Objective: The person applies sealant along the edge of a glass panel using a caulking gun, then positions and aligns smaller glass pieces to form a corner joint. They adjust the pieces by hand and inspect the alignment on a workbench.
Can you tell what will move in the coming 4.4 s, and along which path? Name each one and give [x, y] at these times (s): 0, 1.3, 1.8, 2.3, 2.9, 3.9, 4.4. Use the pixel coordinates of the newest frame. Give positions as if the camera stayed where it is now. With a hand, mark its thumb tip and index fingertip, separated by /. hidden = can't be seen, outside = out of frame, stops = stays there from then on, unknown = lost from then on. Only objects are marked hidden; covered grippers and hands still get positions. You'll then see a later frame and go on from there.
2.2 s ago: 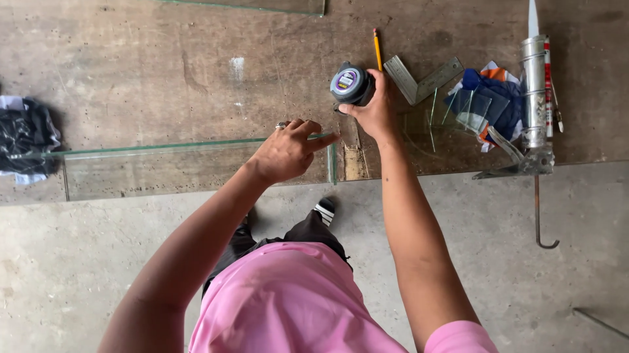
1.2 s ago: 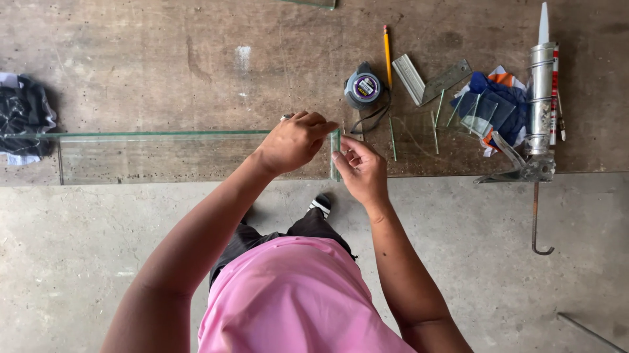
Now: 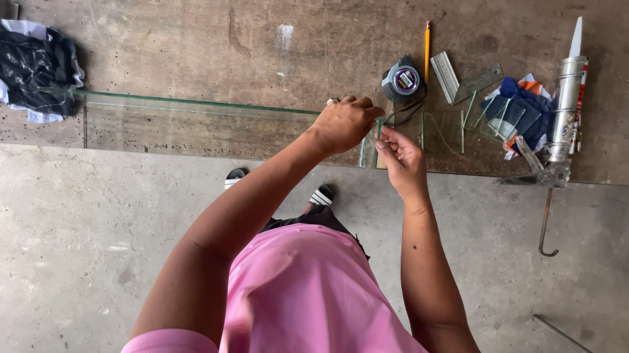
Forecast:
small rectangular glass piece: [372, 143] [363, 144] [365, 145] [368, 152] [368, 161] [364, 160] [368, 151]
left hand: [373, 123]/[381, 115] [369, 126]/[373, 119] [371, 124]/[374, 117] [358, 124]/[359, 123] [342, 134]/[347, 130] [351, 137]/[356, 134] [376, 127]/[387, 123]
right hand: [376, 143]/[382, 129] [369, 149]/[364, 124] [370, 148]/[366, 126] [373, 144]/[366, 131] [366, 158]/[370, 139] [373, 157]/[366, 126] [369, 149]/[366, 128]

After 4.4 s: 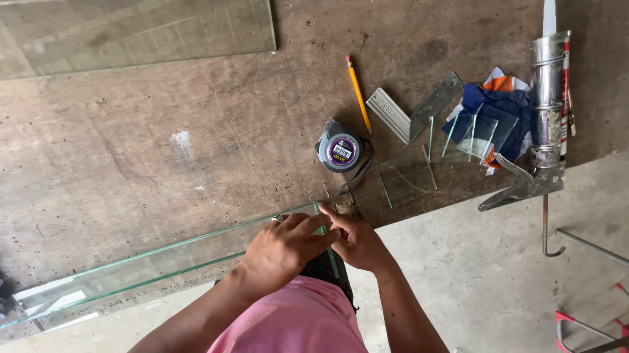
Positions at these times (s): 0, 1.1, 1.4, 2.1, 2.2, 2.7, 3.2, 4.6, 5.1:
left hand: [323, 238]/[334, 231] [313, 236]/[335, 230] [321, 243]/[324, 233] [304, 226]/[324, 203] [290, 227]/[305, 214] [293, 230]/[302, 224] [301, 232]/[307, 228] [297, 229]/[300, 227] [297, 227]/[300, 225]
right hand: [329, 234]/[320, 203] [340, 244]/[330, 207] [330, 248]/[326, 218] [336, 235]/[324, 199] [333, 234]/[320, 199] [334, 235]/[317, 200] [337, 236]/[316, 199] [338, 232]/[319, 200] [338, 231]/[318, 199]

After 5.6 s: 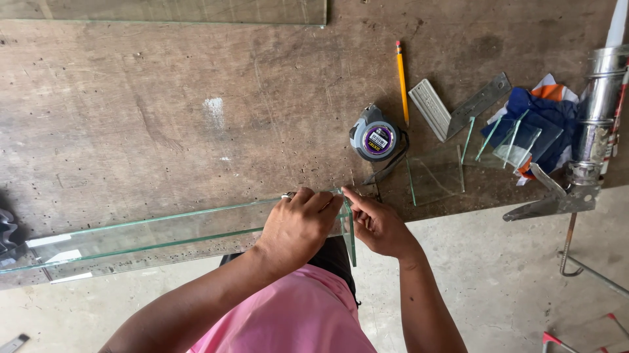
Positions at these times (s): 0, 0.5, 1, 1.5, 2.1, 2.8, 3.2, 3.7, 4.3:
left hand: [328, 212]/[335, 205] [341, 227]/[351, 222] [349, 228]/[359, 220] [348, 225]/[357, 218] [346, 224]/[359, 218] [337, 230]/[368, 217] [338, 221]/[359, 199] [337, 216]/[353, 207] [332, 221]/[364, 229]
right hand: [356, 224]/[343, 189] [355, 227]/[345, 228] [358, 227]/[341, 193] [357, 231]/[342, 194] [357, 253]/[344, 217] [404, 234]/[407, 209] [414, 232]/[419, 211] [362, 267]/[368, 248] [318, 227]/[326, 208]

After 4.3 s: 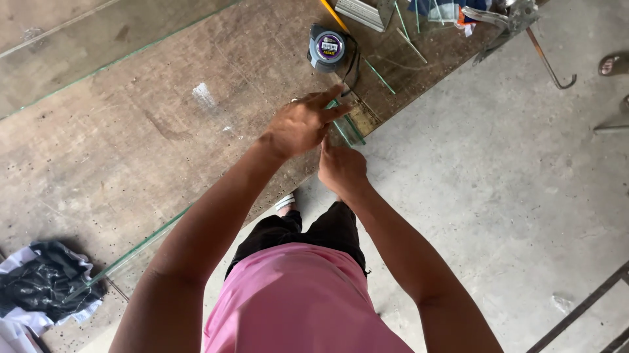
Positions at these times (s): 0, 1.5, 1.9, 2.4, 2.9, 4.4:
left hand: [327, 120]/[353, 108] [328, 117]/[356, 111] [324, 121]/[356, 109] [327, 119]/[334, 93] [330, 117]/[330, 101] [340, 112]/[350, 102]
right hand: [329, 159]/[329, 142] [343, 187]/[354, 154] [382, 139]/[394, 118] [392, 140]/[389, 127] [372, 133]/[357, 111] [363, 143]/[332, 121]

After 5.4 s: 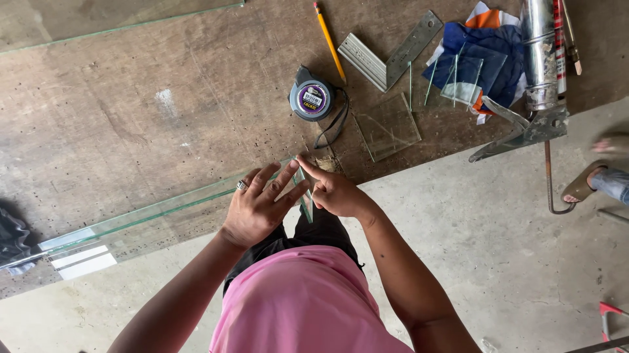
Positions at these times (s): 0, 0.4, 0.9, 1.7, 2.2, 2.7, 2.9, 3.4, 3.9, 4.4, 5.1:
left hand: [294, 189]/[307, 183] [293, 188]/[306, 182] [294, 189]/[306, 184] [296, 189]/[304, 183] [295, 189]/[304, 183] [294, 189]/[305, 183] [292, 188]/[307, 182] [294, 189]/[306, 182] [294, 189]/[304, 184] [295, 187]/[307, 181] [294, 230]/[285, 220]
right hand: [317, 196]/[295, 157] [321, 201]/[299, 166] [315, 195]/[298, 158] [315, 193]/[297, 158] [316, 192]/[298, 158] [317, 191]/[301, 152] [316, 192]/[297, 158] [322, 212]/[305, 179] [327, 223]/[310, 191] [353, 211]/[351, 175] [313, 164]/[284, 150]

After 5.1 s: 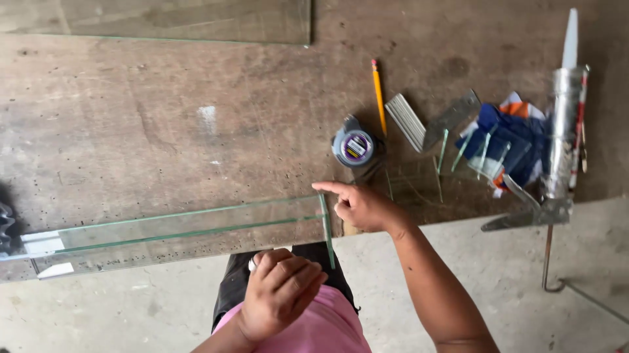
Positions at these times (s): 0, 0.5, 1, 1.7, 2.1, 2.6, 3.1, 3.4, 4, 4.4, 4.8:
left hand: [323, 277]/[318, 266] [299, 229]/[301, 221] [308, 247]/[315, 240] [314, 220]/[321, 217] [315, 218]/[321, 218] [303, 232]/[309, 219] [113, 279]/[116, 270] [11, 259]/[5, 248] [20, 250]/[2, 231] [17, 242]/[19, 229] [23, 240]/[31, 230]
right hand: [340, 207]/[312, 186] [345, 200]/[313, 196] [341, 203]/[315, 192] [339, 200]/[315, 192] [339, 199]/[316, 192] [345, 189]/[333, 185] [358, 187]/[352, 163] [127, 160]/[145, 124] [11, 264]/outside [27, 257]/outside [44, 255]/[6, 232]

